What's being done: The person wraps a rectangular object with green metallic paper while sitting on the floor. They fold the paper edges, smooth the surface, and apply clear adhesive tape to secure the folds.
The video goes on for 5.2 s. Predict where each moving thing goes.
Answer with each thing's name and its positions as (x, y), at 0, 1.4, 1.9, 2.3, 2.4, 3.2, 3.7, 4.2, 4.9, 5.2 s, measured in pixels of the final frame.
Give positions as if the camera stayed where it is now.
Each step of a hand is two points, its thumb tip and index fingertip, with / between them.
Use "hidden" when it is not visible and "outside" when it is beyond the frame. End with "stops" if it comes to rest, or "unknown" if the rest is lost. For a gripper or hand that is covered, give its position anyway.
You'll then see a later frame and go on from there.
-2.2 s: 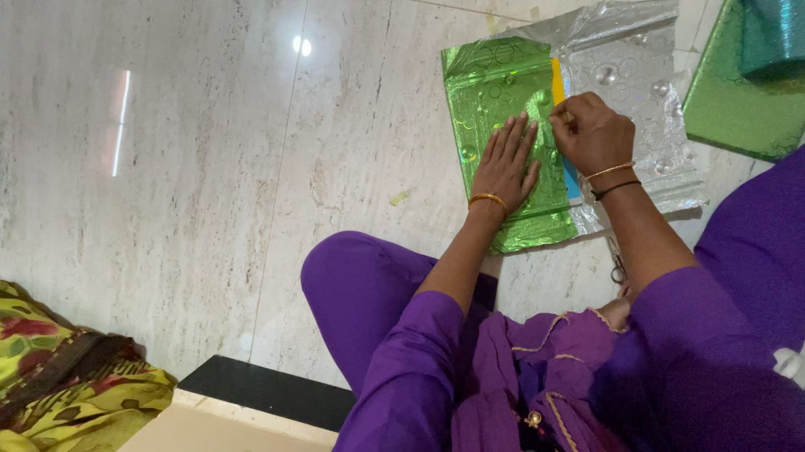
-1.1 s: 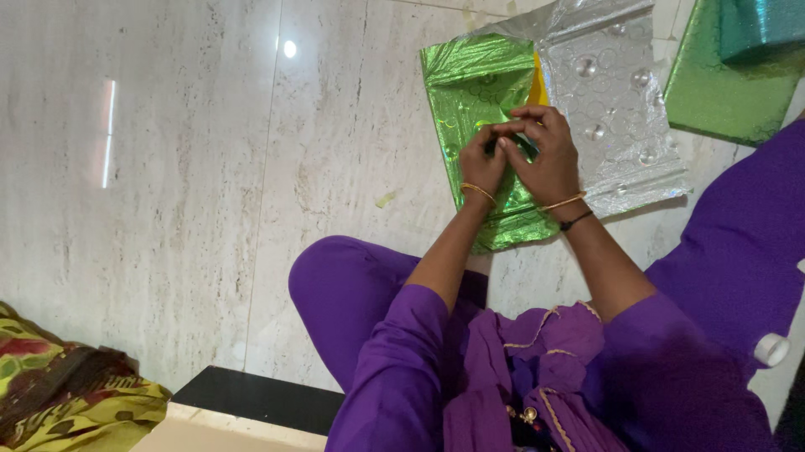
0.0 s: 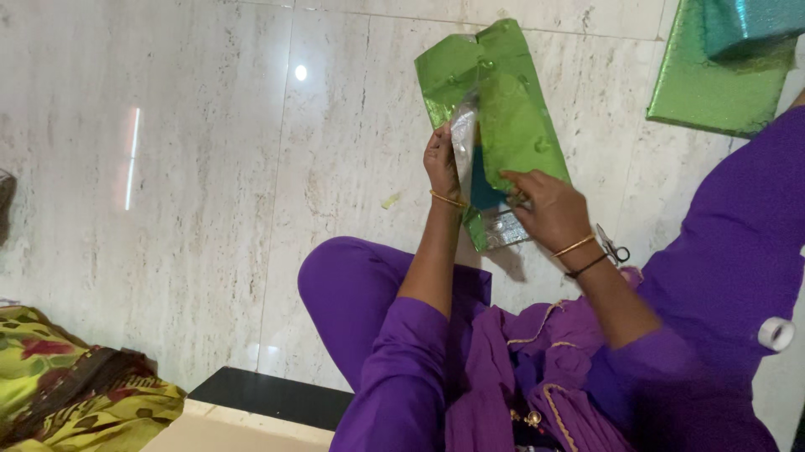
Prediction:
green metallic paper package: (493, 132) (487, 134) (489, 136) (490, 139) (488, 138) (488, 136) (482, 136) (484, 135) (478, 141) (485, 136)
left hand: (445, 130)/(454, 124) (417, 142)/(427, 132) (401, 150)/(411, 140) (404, 150)/(414, 138) (405, 148)/(415, 138) (444, 141)/(456, 139) (458, 138)/(466, 142) (450, 143)/(465, 144) (458, 132)/(476, 130) (495, 128)/(490, 119)
right hand: (515, 208)/(504, 175) (466, 119)/(476, 76) (447, 146)/(452, 121) (451, 128)/(448, 119) (458, 120)/(454, 112) (470, 123)/(470, 109) (476, 105)/(475, 99) (547, 56)/(535, 51) (521, 144)/(506, 128) (570, 129)/(550, 111)

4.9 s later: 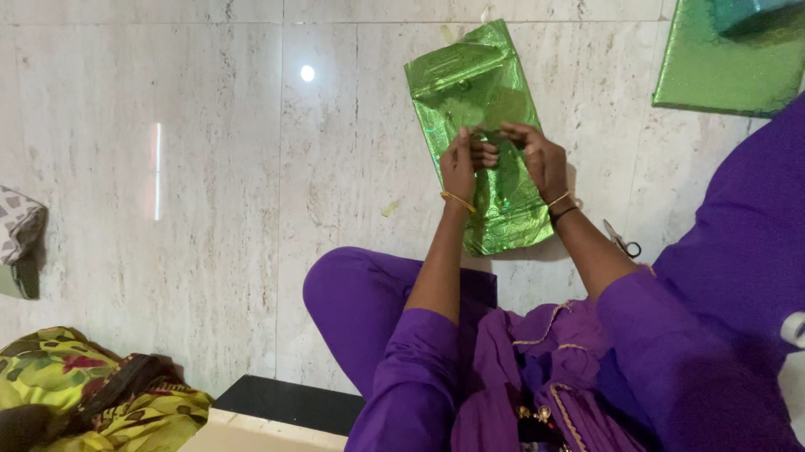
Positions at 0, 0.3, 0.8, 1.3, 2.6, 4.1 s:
left hand: (461, 131)/(482, 127) (500, 123)/(496, 114) (524, 110)/(510, 86) (516, 107)/(515, 95) (517, 109)/(509, 101) (520, 107)/(516, 109)
right hand: (527, 139)/(511, 123) (579, 119)/(558, 101) (532, 197)/(522, 177) (549, 164)/(541, 154) (532, 103)/(536, 103) (531, 93)/(538, 93)

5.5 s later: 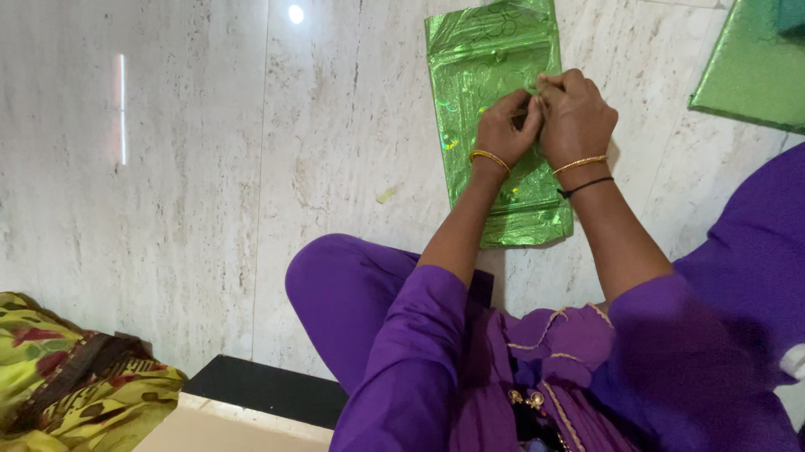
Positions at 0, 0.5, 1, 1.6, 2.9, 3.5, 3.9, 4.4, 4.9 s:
left hand: (539, 100)/(532, 102) (530, 94)/(530, 80) (533, 95)/(531, 79) (555, 116)/(527, 68) (522, 90)/(506, 59) (521, 115)/(517, 108) (520, 117)/(515, 112) (530, 127)/(539, 96) (541, 141)/(554, 93)
right hand: (541, 94)/(540, 84) (582, 121)/(579, 72) (582, 106)/(597, 66) (541, 114)/(544, 90) (570, 98)/(573, 92) (577, 99)/(579, 93) (587, 93)/(585, 82) (580, 95)/(597, 78) (594, 116)/(608, 94)

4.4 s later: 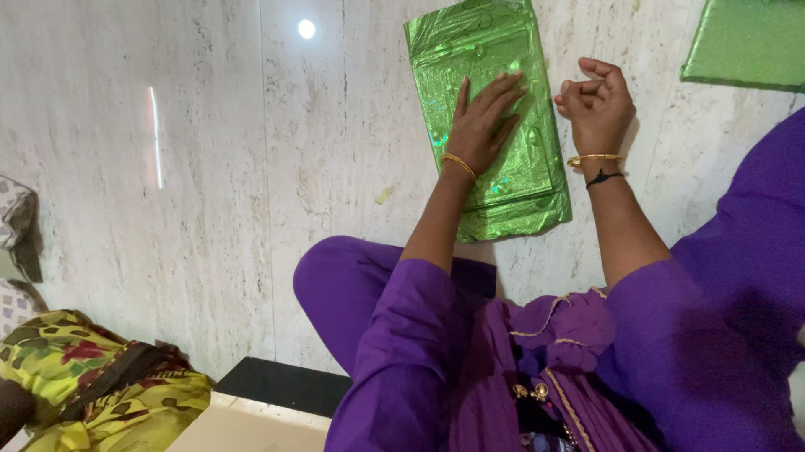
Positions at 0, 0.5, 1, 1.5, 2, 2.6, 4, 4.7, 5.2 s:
green metallic paper package: (488, 119) (487, 118) (488, 122) (507, 123) (557, 177) (541, 171) (561, 201) (543, 160) (544, 160)
piece of clear tape: (569, 83) (563, 95) (564, 96) hidden hidden (668, 160) hidden hidden hidden
left hand: (519, 120)/(524, 88) (531, 132)/(538, 84) (430, 96)/(403, 95) (464, 123)/(458, 111) (484, 186)/(473, 166) (479, 198)/(467, 160) (503, 208)/(500, 168) (503, 185)/(490, 160) (491, 183)/(477, 153)
right hand: (568, 84)/(583, 65) (583, 103)/(596, 80) (556, 144)/(572, 103) (501, 194)/(511, 142) (587, 225)/(683, 153) (713, 196)/(704, 110) (675, 192)/(621, 182) (623, 183)/(674, 141) (642, 156)/(644, 138)

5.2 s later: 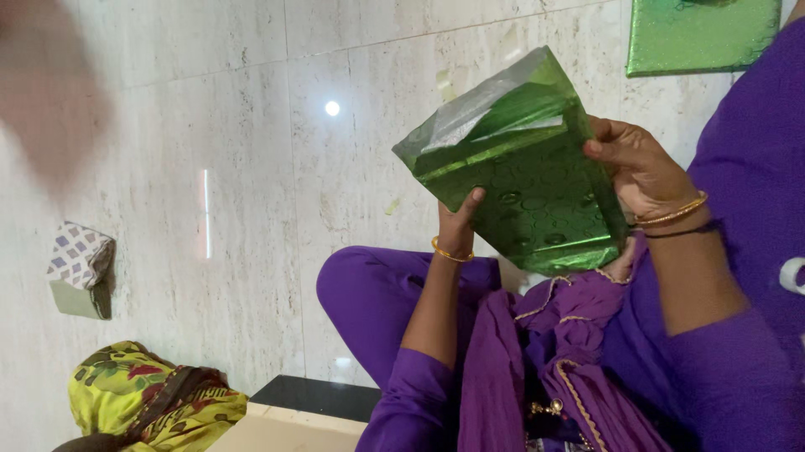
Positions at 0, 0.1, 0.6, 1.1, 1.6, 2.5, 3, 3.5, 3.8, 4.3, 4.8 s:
green metallic paper package: (516, 168) (515, 165) (501, 167) (497, 160) (537, 162) (538, 163) (538, 165) stops
left hand: (478, 197)/(465, 175) (460, 187)/(464, 184) (417, 175)/(423, 151) (416, 182)/(427, 166) (524, 213)/(523, 226) (485, 176)/(462, 143) (488, 176)/(452, 144) (489, 175)/(454, 144) (480, 169)/(460, 141) (468, 160)/(462, 152) (471, 158)/(462, 156)
right hand: (588, 148)/(587, 134) (590, 149)/(591, 138) (538, 107)/(519, 115) (569, 185)/(569, 165) (567, 199)/(561, 173) (565, 193)/(561, 176) (512, 165)/(487, 147) (525, 183)/(494, 173) (513, 178)/(482, 161) (486, 175)/(485, 157) (484, 169)/(487, 157)

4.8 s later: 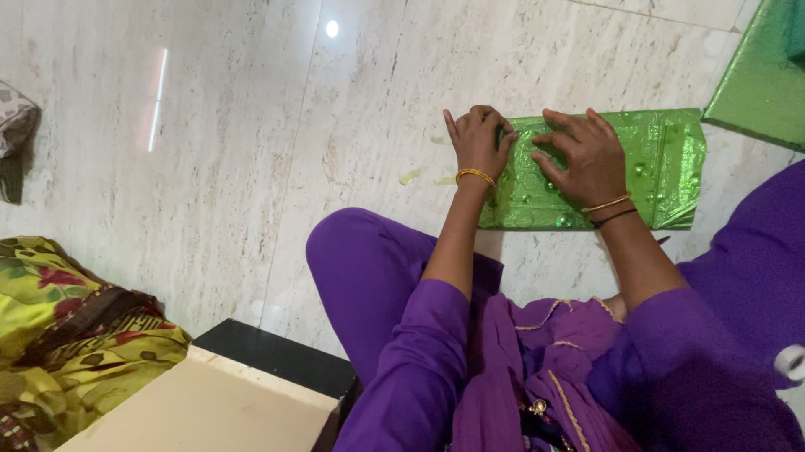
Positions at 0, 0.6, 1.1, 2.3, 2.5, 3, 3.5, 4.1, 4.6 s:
left hand: (513, 136)/(505, 130) (519, 136)/(509, 132) (520, 131)/(508, 131) (517, 127)/(505, 125) (518, 126)/(506, 126) (528, 136)/(520, 110) (528, 137)/(527, 118) (532, 169)/(536, 147) (528, 152)/(529, 141)
right hand: (533, 154)/(541, 143) (538, 144)/(546, 141) (536, 149)/(542, 146) (545, 164)/(531, 131) (538, 190)/(526, 155) (546, 194)/(532, 167) (548, 177)/(552, 143) (552, 172)/(554, 143) (550, 177)/(552, 150)

